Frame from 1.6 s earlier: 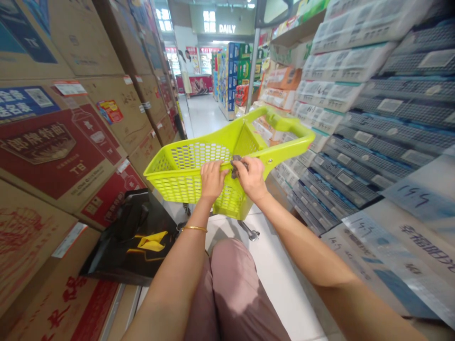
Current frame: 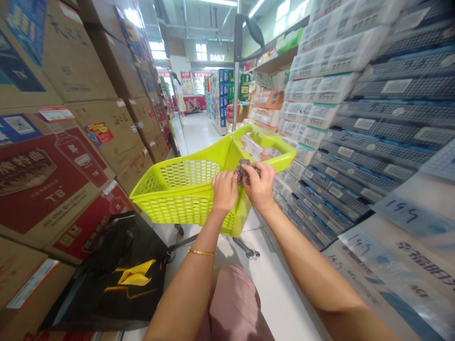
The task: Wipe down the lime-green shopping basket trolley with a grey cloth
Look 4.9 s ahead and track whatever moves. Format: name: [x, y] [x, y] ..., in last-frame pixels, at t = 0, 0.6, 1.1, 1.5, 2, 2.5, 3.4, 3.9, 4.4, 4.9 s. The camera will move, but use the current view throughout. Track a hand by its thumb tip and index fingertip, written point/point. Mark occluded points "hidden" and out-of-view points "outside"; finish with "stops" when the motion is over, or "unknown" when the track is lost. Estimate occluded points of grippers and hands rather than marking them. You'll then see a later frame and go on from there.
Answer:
grey cloth: [244, 170] [236, 203] [237, 177] [235, 202] [238, 172] [227, 207] [230, 210] [234, 183] [228, 218] [232, 195]
left hand: [236, 174]/[238, 173] [236, 174]/[234, 175] [229, 180]/[230, 175] [231, 181]/[232, 174] [225, 181]/[226, 174] [225, 182]/[225, 172] [222, 215]/[222, 214] stops
right hand: [245, 175]/[242, 168] [236, 209]/[230, 206] [240, 182]/[235, 174] [235, 208]/[230, 204] [240, 179]/[235, 172] [227, 217]/[221, 214] [229, 219]/[225, 215] [233, 191]/[227, 186] [226, 225]/[222, 222] [231, 202]/[226, 198]

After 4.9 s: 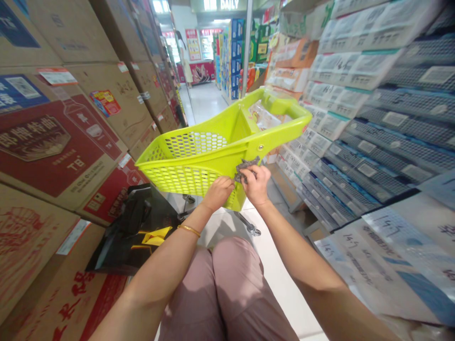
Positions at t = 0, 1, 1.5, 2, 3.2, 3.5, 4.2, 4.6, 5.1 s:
grey cloth: [245, 169] [242, 179] [241, 184] [240, 185] [238, 198] [237, 194] [239, 194] [241, 184] [239, 188]
left hand: [233, 189]/[234, 187] [233, 190]/[233, 188] [233, 190]/[234, 188] [232, 191]/[235, 188] [231, 194]/[230, 195] stops
right hand: [243, 175]/[239, 171] [241, 185]/[237, 182] [242, 190]/[238, 187] [240, 192]/[236, 188] [237, 204]/[233, 201] [238, 199]/[234, 198] [239, 200]/[234, 198] [241, 189]/[237, 185] [239, 194]/[235, 192]

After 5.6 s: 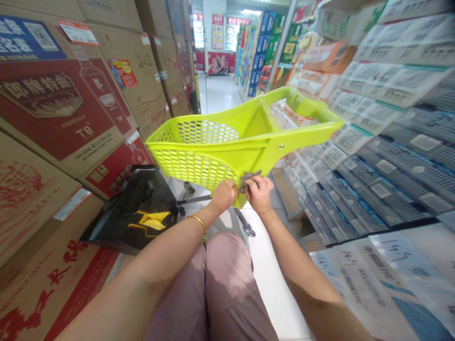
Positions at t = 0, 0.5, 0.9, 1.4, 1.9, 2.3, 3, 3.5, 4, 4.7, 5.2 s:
lime-green shopping basket trolley: [237, 144] [237, 144] [237, 144] [235, 144] [233, 143] [235, 141] [234, 141] [230, 138] [230, 135] [230, 134] [235, 134]
grey cloth: [247, 180] [249, 182] [250, 177] [251, 173] [252, 163] [254, 165] [269, 137] [262, 147] [266, 136] [262, 161] [267, 133]
left hand: [237, 190]/[234, 192] [241, 187]/[237, 188] [242, 180]/[240, 180] [241, 179]/[238, 180] [241, 178]/[239, 179] [246, 164]/[248, 159] [251, 140]/[253, 136] [250, 139]/[252, 137] [252, 139]/[253, 136] [256, 137]/[255, 138] [257, 137]/[256, 140]
right hand: [247, 185]/[244, 182] [247, 188]/[244, 183] [249, 182]/[246, 178] [249, 180]/[246, 175] [251, 171]/[247, 165] [252, 172]/[249, 167] [268, 146]/[264, 140] [258, 157]/[254, 153] [259, 146]/[256, 142] [256, 166]/[253, 163] [264, 142]/[261, 132]

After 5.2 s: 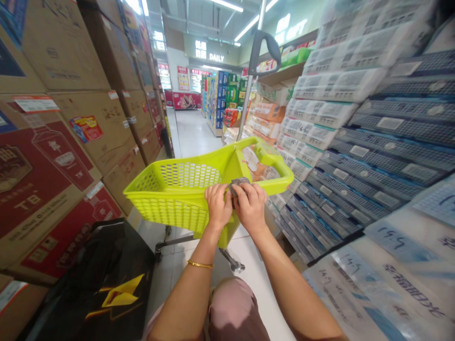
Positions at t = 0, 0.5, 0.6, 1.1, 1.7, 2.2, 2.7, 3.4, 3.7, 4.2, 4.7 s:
lime-green shopping basket trolley: [210, 188] [211, 189] [211, 189] [212, 188] [220, 185] [223, 186] [216, 189] [214, 188] stops
grey cloth: [237, 187] [261, 182] [247, 190] [247, 184] [244, 185] [254, 191] [247, 186] [250, 187] [246, 187] [251, 187] [259, 183]
left hand: [230, 190]/[230, 189] [230, 188]/[229, 191] [231, 187]/[232, 190] [240, 185]/[244, 188] [235, 183]/[241, 189] [243, 186]/[246, 189] [239, 188]/[243, 191] [238, 188]/[242, 189] [236, 188]/[240, 188] stops
right hand: [236, 194]/[232, 186] [259, 194]/[253, 182] [249, 195]/[244, 184] [247, 191]/[242, 183] [241, 192]/[239, 184] [261, 194]/[256, 183] [244, 194]/[240, 186] [249, 194]/[246, 184] [247, 194]/[242, 187] [251, 193]/[248, 183] [258, 192]/[254, 182]

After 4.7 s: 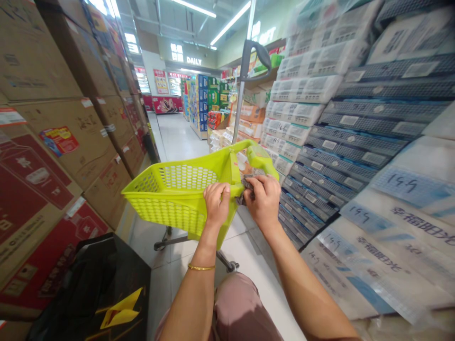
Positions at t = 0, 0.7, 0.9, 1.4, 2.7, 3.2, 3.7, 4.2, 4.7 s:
lime-green shopping basket trolley: [205, 190] [206, 190] [207, 187] [201, 189] [190, 198] [192, 197] [195, 195] [196, 192] [203, 196]
grey cloth: [250, 181] [266, 187] [260, 189] [223, 201] [237, 188] [218, 204] [230, 199] [228, 196] [224, 195]
left hand: [228, 186]/[231, 189] [219, 186]/[224, 190] [211, 187]/[218, 188] [212, 189]/[218, 202] [205, 192]/[204, 211] [204, 191]/[206, 208] [206, 190]/[206, 207] [205, 191]/[207, 205] [187, 196]/[193, 205]
right hand: [249, 189]/[244, 181] [268, 186]/[261, 181] [262, 187]/[254, 182] [223, 197]/[217, 188] [236, 185]/[230, 180] [214, 205]/[207, 195] [227, 194]/[221, 187] [228, 192]/[221, 189] [222, 191]/[215, 189]

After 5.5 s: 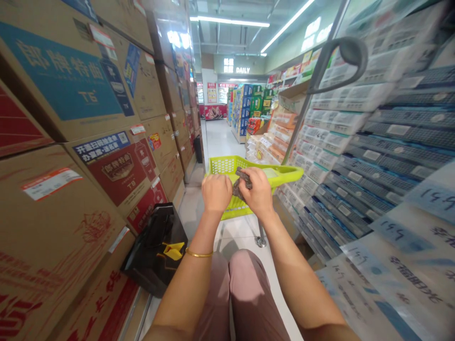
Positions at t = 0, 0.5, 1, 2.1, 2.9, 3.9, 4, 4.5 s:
grey cloth: [242, 182] [244, 184] [237, 181] [236, 184] [239, 184] [260, 182] [259, 177] [228, 184]
left hand: [228, 177]/[230, 185] [230, 177]/[228, 187] [231, 178]/[229, 187] [228, 179]/[226, 188] [227, 179]/[226, 188] [219, 177]/[218, 187] stops
right hand: [240, 181]/[236, 173] [243, 182]/[241, 179] [237, 179]/[236, 178] [232, 182]/[232, 180] [238, 180]/[237, 178] [261, 189]/[258, 171] [256, 184]/[259, 163] [227, 183]/[226, 180]

